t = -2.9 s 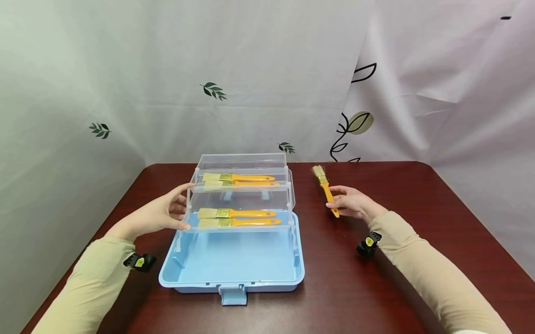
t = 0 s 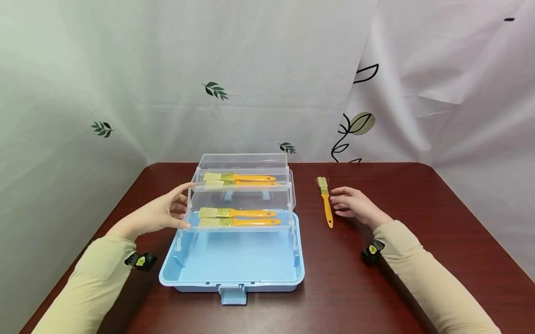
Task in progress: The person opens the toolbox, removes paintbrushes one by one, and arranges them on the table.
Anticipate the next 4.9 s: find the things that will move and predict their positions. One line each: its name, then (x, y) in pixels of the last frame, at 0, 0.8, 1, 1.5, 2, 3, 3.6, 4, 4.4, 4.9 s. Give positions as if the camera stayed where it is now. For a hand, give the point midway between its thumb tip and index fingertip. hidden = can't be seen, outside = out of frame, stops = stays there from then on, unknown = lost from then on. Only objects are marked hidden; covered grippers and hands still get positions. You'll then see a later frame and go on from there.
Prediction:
right hand: (330, 197) (305, 184) (297, 177) (277, 161) (251, 169) (249, 181) stops

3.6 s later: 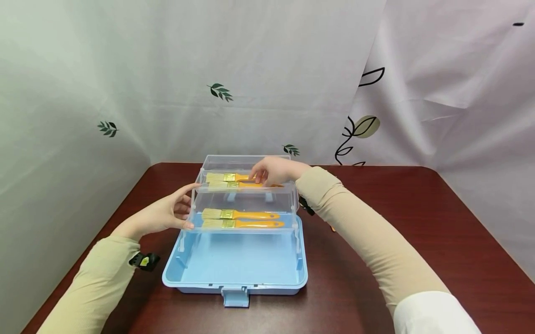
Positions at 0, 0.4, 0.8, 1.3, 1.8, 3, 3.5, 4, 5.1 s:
yellow-handled paintbrush: (246, 185) (245, 185) (246, 185) (247, 184) (246, 183) (244, 177) (248, 168) (253, 162) (277, 171)
right hand: (252, 184) (252, 184) (252, 184) (253, 183) (252, 183) (248, 180) (250, 172) (255, 168) (277, 176)

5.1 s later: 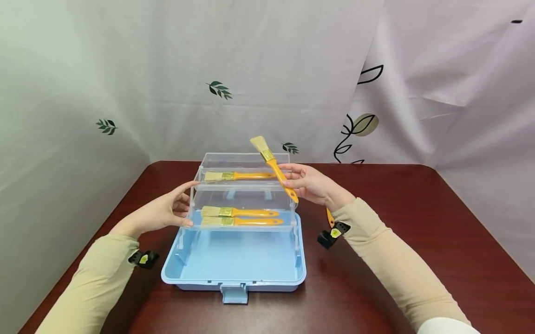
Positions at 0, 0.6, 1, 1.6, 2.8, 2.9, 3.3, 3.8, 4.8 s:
yellow-handled paintbrush: (276, 169) (290, 176) (308, 182) (337, 189) (350, 201) (350, 201) (345, 203) stops
right hand: (275, 174) (288, 182) (307, 187) (334, 193) (348, 205) (347, 205) (342, 208) stops

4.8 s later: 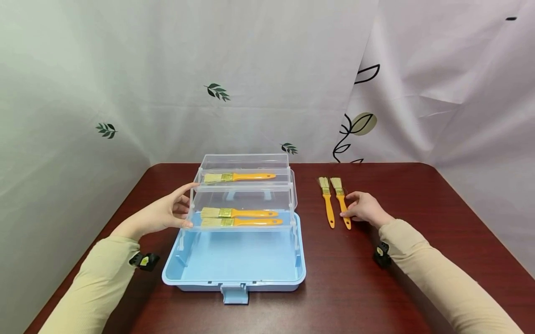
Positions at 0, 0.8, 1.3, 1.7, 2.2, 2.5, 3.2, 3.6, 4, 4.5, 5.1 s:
yellow-handled paintbrush: (342, 202) (335, 183) stops
right hand: (342, 208) (341, 204) (332, 206) (318, 206) (301, 196) (287, 184) (268, 168) (253, 173) (247, 177) stops

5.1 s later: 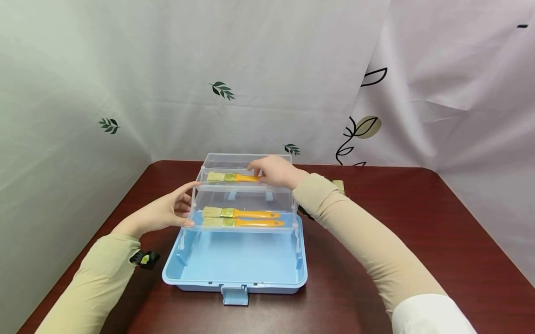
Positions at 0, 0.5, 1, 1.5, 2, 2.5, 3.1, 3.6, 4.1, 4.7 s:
yellow-handled paintbrush: (243, 178) (243, 178) (243, 178) (244, 179) (245, 179) (243, 177) (242, 166) (245, 157) (245, 155) (252, 165)
right hand: (247, 177) (248, 177) (249, 178) (252, 180) (253, 181) (249, 181) (246, 173) (245, 162) (245, 161) (252, 169)

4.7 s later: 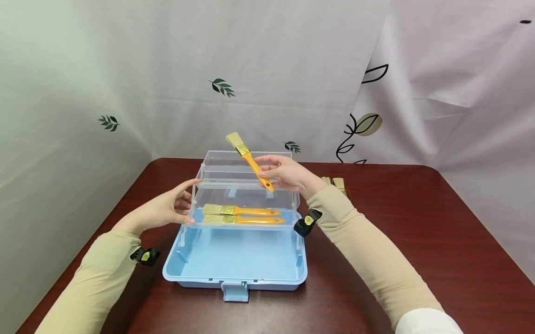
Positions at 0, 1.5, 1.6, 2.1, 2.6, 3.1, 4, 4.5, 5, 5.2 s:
yellow-handled paintbrush: (252, 162) (289, 188) (294, 190) (317, 197) (325, 202) (345, 201) (365, 199) (364, 201) stops
right hand: (252, 167) (289, 193) (295, 196) (316, 202) (327, 208) (345, 206) (366, 202) (365, 206) (362, 207) (360, 208)

